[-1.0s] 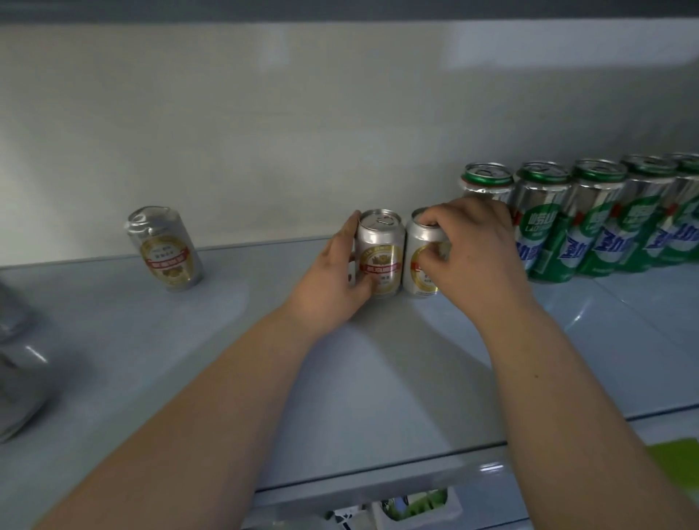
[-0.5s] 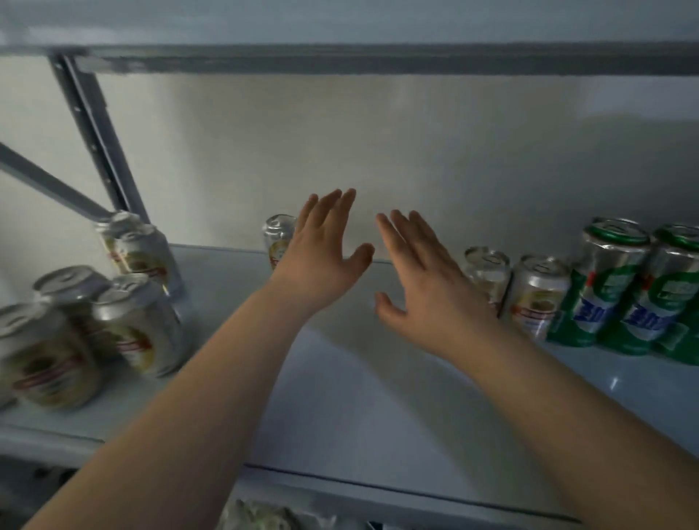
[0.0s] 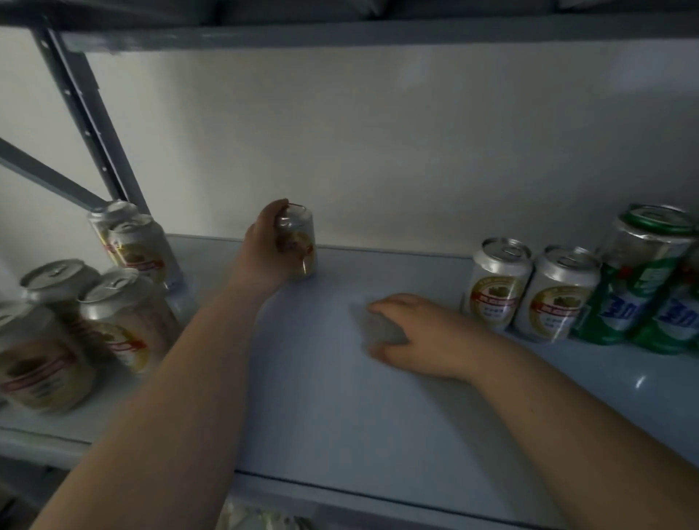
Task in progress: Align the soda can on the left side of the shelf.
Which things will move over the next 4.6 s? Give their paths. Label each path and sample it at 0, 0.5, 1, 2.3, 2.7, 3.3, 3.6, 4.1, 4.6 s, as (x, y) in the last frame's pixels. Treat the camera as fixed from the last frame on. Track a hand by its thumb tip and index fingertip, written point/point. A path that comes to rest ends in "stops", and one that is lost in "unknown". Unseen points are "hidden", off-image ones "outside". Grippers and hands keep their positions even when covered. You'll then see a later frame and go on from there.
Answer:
dented silver can with gold label: (296, 240) (384, 267) (436, 277) (443, 276) stops
silver can with gold label: (129, 322) (129, 322) (129, 322) (129, 322) (132, 330) (293, 317) (351, 298) (389, 280) (388, 277)
silver can with gold label: (38, 361) (38, 361) (38, 361) (38, 361) (24, 353) (190, 333) (303, 295) (344, 274) (345, 272)
left hand: (303, 251)/(287, 205) (383, 293)/(372, 241) (433, 315)/(403, 306) (54, 485)/outside (19, 367)/outside (176, 347)/(172, 298) (296, 303)/(293, 264) (338, 291)/(342, 244) (337, 293)/(338, 241)
right hand: (369, 348)/(366, 298) (410, 385)/(407, 342) (449, 396)/(450, 351) (142, 464)/(132, 351) (79, 338)/(96, 286) (284, 324)/(263, 280) (352, 301)/(345, 259) (393, 281)/(384, 241) (392, 275)/(385, 236)

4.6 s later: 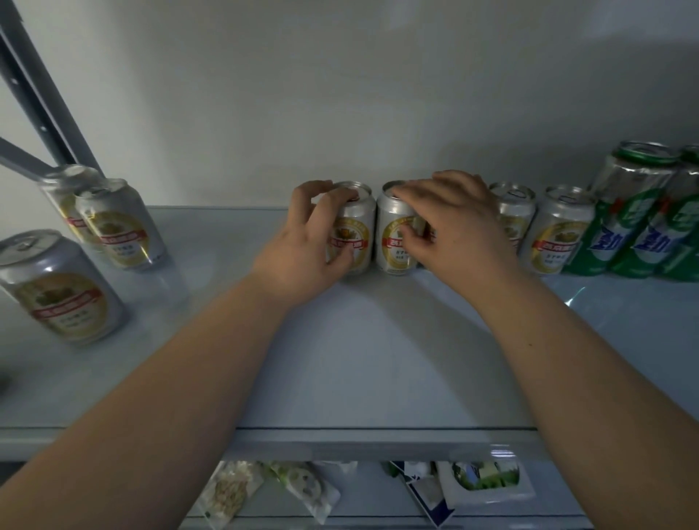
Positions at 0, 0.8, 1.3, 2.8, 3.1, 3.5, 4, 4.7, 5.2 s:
silver can with gold label: (59, 287) (59, 287) (59, 287) (285, 231) (286, 226) (279, 226) (249, 218) stops
silver can with gold label: outside outside outside (234, 227) (235, 225) (223, 226) (179, 237) stops
silver can with gold label: (121, 225) (121, 225) (121, 225) (121, 225) (121, 225) (121, 225) (121, 225) (160, 239) (164, 239)
silver can with gold label: (74, 204) (74, 204) (74, 204) (74, 204) (74, 204) (74, 204) (74, 204) (73, 246) (61, 225)
left hand: (350, 247)/(347, 193) (296, 289)/(256, 206) outside (235, 247)/(221, 187) (241, 250)/(223, 189) (235, 252)/(213, 176) outside/(13, 118) (68, 245)/(82, 207) (70, 236)/(28, 225)
right hand: (407, 224)/(397, 185) (333, 296)/(325, 200) (115, 372)/(37, 263) (296, 233)/(281, 191) (300, 233)/(295, 194) (290, 232)/(296, 182) (90, 219)/(76, 149) (131, 223)/(133, 187) (127, 224)/(140, 189)

